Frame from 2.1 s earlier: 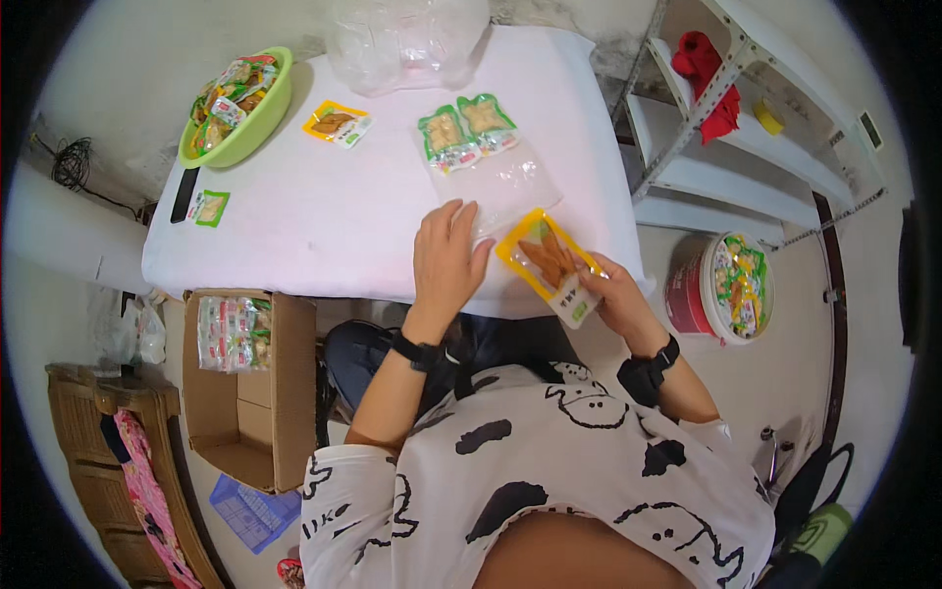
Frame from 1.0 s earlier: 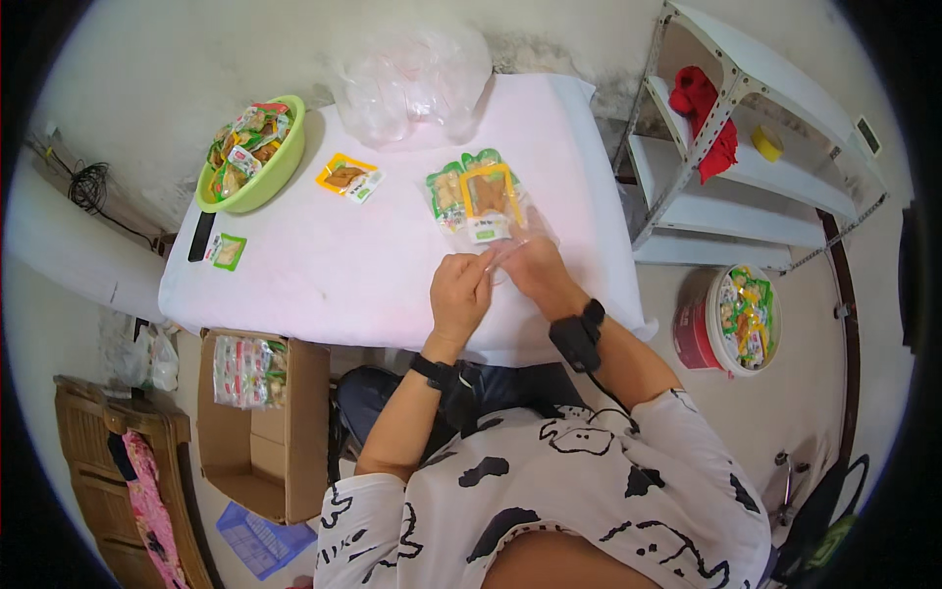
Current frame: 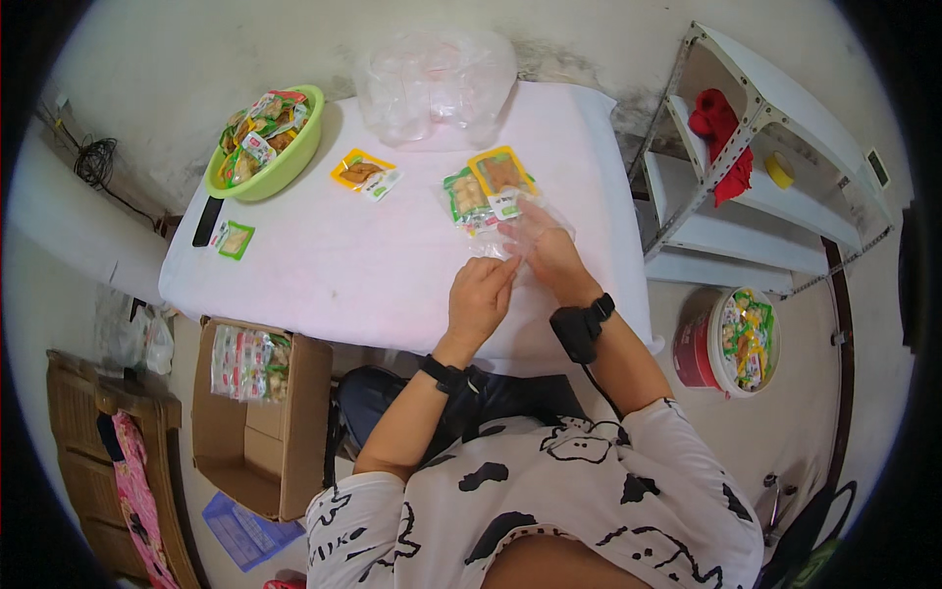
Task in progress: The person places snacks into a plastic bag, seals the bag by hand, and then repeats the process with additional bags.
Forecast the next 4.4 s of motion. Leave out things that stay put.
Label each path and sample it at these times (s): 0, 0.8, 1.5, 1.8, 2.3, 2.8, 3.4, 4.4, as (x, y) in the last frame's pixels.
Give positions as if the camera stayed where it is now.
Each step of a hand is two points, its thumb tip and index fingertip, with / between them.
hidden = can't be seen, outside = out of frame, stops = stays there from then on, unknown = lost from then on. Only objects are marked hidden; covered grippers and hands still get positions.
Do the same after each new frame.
yellow snack packet: (365, 174) (366, 172) (393, 240) (417, 293) (462, 321) (590, 301) (527, 240) (475, 200)
left hand: (508, 276)/(516, 260) (373, 193)/(373, 190) (391, 274)/(401, 263) (429, 338)/(441, 321) (415, 299)/(428, 297) (516, 285)/(506, 260) (510, 268)/(513, 257) (508, 267)/(513, 254)
right hand: (523, 224)/(520, 205) (567, 270)/(550, 266) (483, 318)/(470, 311) (446, 286)/(435, 276) (500, 317)/(488, 298) (617, 310)/(612, 291) (552, 250)/(544, 233) (499, 216)/(491, 204)

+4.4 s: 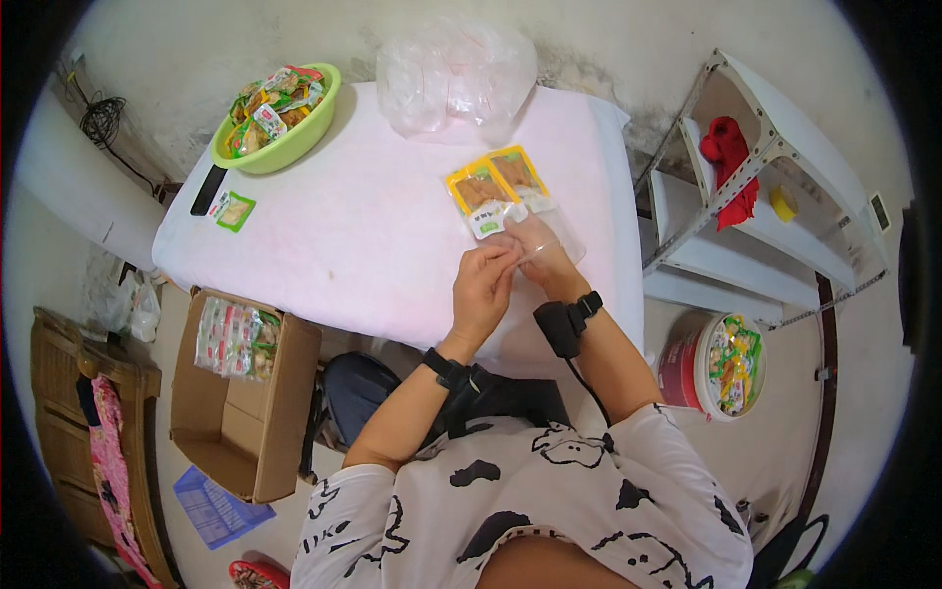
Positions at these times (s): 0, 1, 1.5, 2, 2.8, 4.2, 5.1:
clear zip bag: (514, 218) (510, 219) (509, 220) (492, 171) (491, 249) stops
yellow snack packet: (521, 177) (521, 177) (521, 177) (512, 193) (496, 221) stops
yellow snack packet: (483, 197) (479, 195) (479, 198) (469, 213) (450, 240) (452, 252) (452, 252)
left hand: (509, 267)/(515, 254) (500, 259)/(504, 248) (487, 287)/(500, 270) (428, 138)/(427, 135) (432, 270)/(436, 265) (455, 297)/(456, 292) (457, 299)/(456, 292)
right hand: (504, 215)/(497, 203) (499, 235)/(498, 223) (582, 267)/(575, 243) (560, 124)/(557, 119) (560, 229)/(556, 229) (473, 295)/(473, 291) (475, 298)/(478, 293)

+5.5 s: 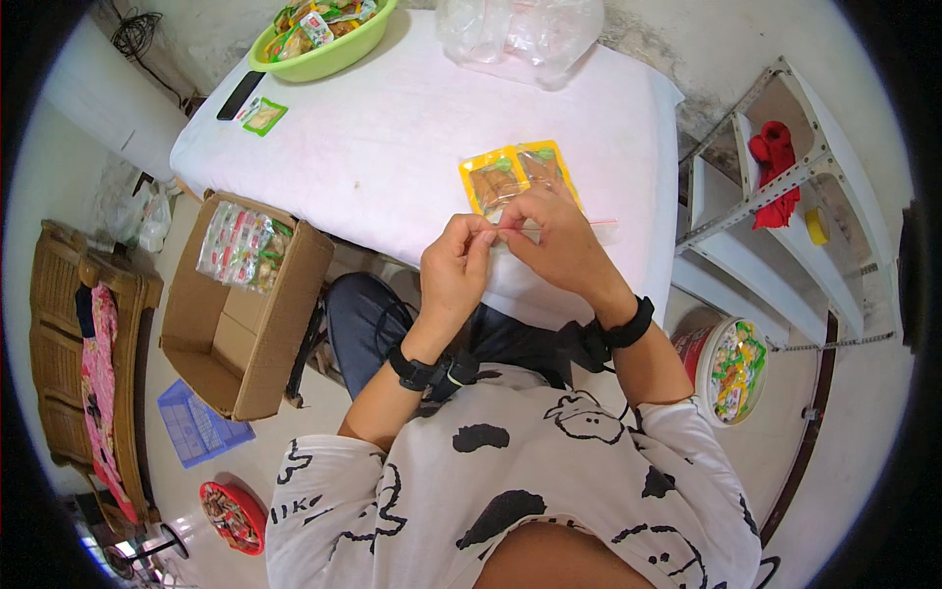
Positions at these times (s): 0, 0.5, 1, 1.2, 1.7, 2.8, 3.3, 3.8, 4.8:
clear zip bag: (530, 191) (516, 204) (519, 205) (520, 205) (527, 203) (513, 198) (487, 167) (225, 225) (256, 252)
yellow snack packet: (545, 166) (542, 172) (542, 178) (543, 179) (546, 182) (541, 175) (522, 152) hidden hidden
yellow snack packet: (492, 181) (492, 180) (488, 180) (489, 181) (492, 176) (487, 177) (465, 152) hidden hidden
left hand: (488, 233)/(487, 228) (460, 221)/(466, 216) (443, 219)/(446, 214) (442, 221)/(446, 217) (507, 227)/(498, 201) (526, 265)/(548, 229) (482, 191)/(502, 154) (210, 236)/(217, 231) (245, 188)/(244, 184)
right hand: (506, 234)/(514, 230) (547, 227)/(552, 222) (585, 224)/(582, 223) (585, 222)/(583, 220) (585, 231)/(585, 228) (578, 201)/(577, 196) (560, 167)/(552, 167) (490, 175)/(480, 178) (477, 192)/(470, 196)

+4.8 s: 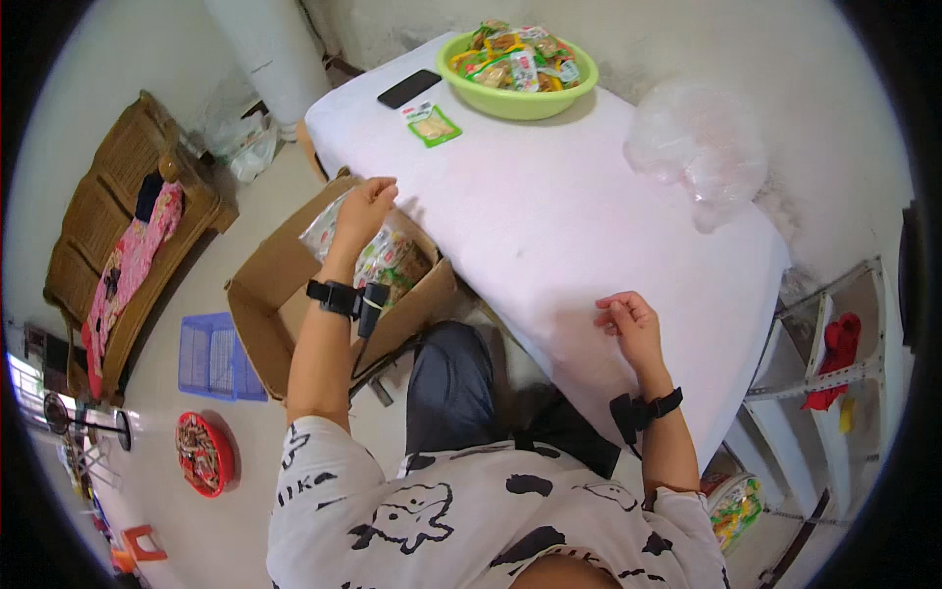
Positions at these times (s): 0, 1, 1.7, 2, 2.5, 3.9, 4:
green snack packet: hidden hidden hidden hidden (499, 35) (567, 137) (567, 137)
left hand: (396, 193)/(393, 186) (521, 45)/(528, 39) (483, 127)/(485, 123) (489, 122)/(485, 126) (490, 128)/(488, 131) (483, 134)/(488, 135) (484, 134)/(489, 135)
right hand: (616, 304)/(607, 304) (531, 343)/(526, 318) (594, 215)/(586, 213) (572, 91)/(571, 90) (516, 36)/(509, 33) (492, 44)/(485, 40) (490, 47)/(483, 41)

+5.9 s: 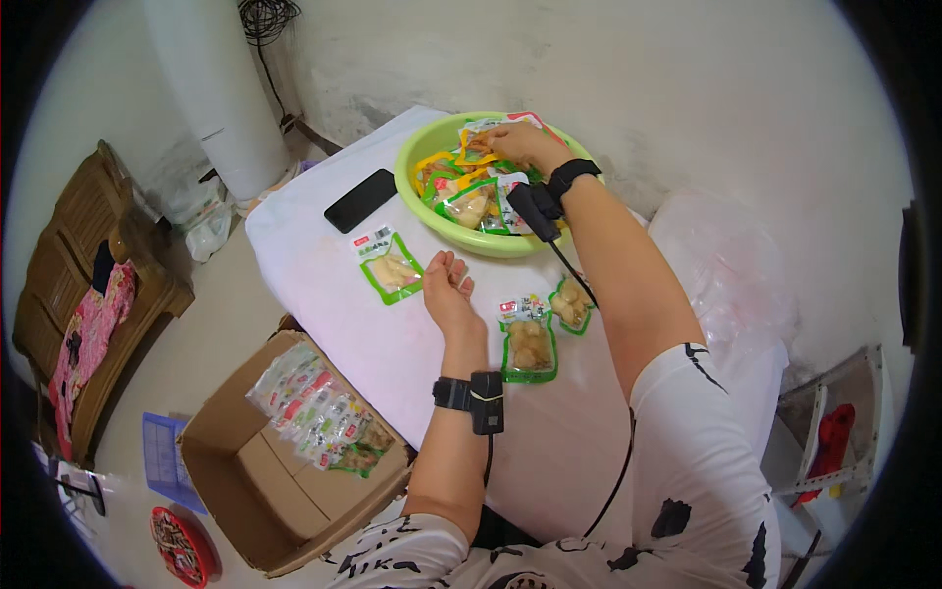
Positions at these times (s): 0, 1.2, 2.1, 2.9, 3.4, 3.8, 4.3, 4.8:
green snack packet: (527, 340) (527, 340) (527, 340) (527, 340) (527, 340) (530, 336) (516, 349) (429, 326)
yellow snack packet: (478, 144) (578, 376) (578, 376) (580, 379) (595, 398) stops
yellow snack packet: hidden (559, 197) (621, 260) (634, 404) (636, 377) stops
left hand: (437, 263)/(444, 253) (445, 267)/(448, 255) (436, 259)/(443, 252) (557, 372)/(560, 346) (573, 415)/(580, 384) (516, 345)/(538, 325) (501, 363)/(506, 332) (533, 307)/(516, 274)
right hand: (491, 147)/(491, 139) (609, 256)/(611, 252) (668, 216)/(661, 220) (627, 433)/(647, 392) (616, 412)/(631, 374) stops

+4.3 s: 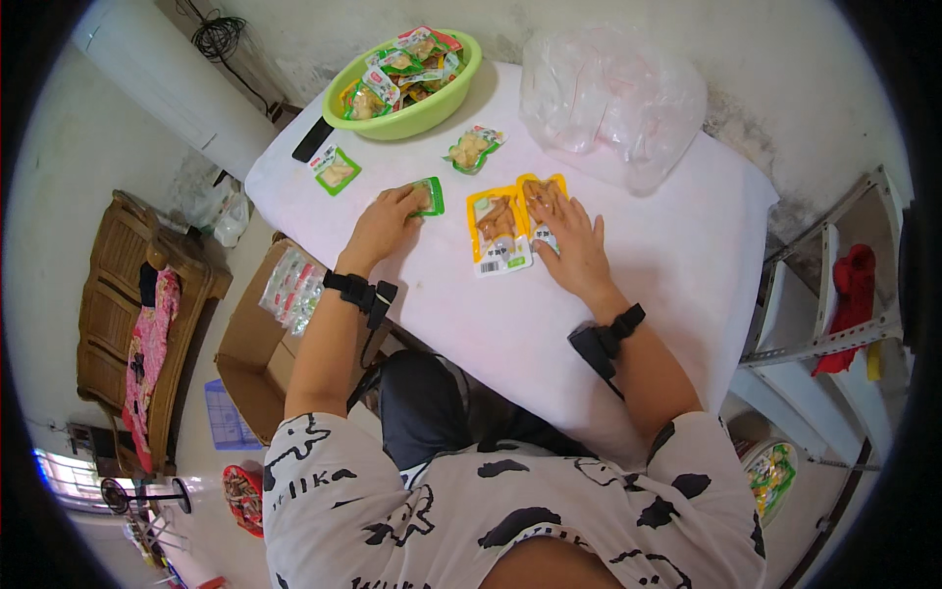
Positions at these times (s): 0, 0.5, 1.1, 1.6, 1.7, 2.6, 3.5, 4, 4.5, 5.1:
green snack packet: (473, 149) (473, 149) (435, 165) (404, 197) stops
green snack packet: (421, 197) (362, 203) stops
yellow snack packet: (497, 228) (497, 228) (497, 228) (497, 228) (497, 228) (497, 228) (447, 183) (417, 169) (441, 183) (446, 183)
yellow snack packet: (543, 205) (543, 205) (543, 205) (543, 205) (543, 205) (550, 205) (492, 168) stops
left hand: (421, 216)/(420, 190) (440, 166)/(421, 146) (443, 193)/(453, 165) (412, 224)/(415, 195) (403, 226)/(406, 195) (539, 237)/(544, 188) (479, 230)/(473, 183) (414, 193)/(416, 184) (445, 218)/(438, 194) (539, 203)/(529, 173)
right hand: (540, 248)/(542, 208) (542, 248)/(542, 208) (546, 249)/(547, 209) (547, 246)/(548, 207) (544, 246)/(544, 206) (552, 234)/(572, 193) (551, 239)/(566, 199) (543, 239)/(553, 206) (548, 238)/(556, 207) (544, 243)/(553, 214)

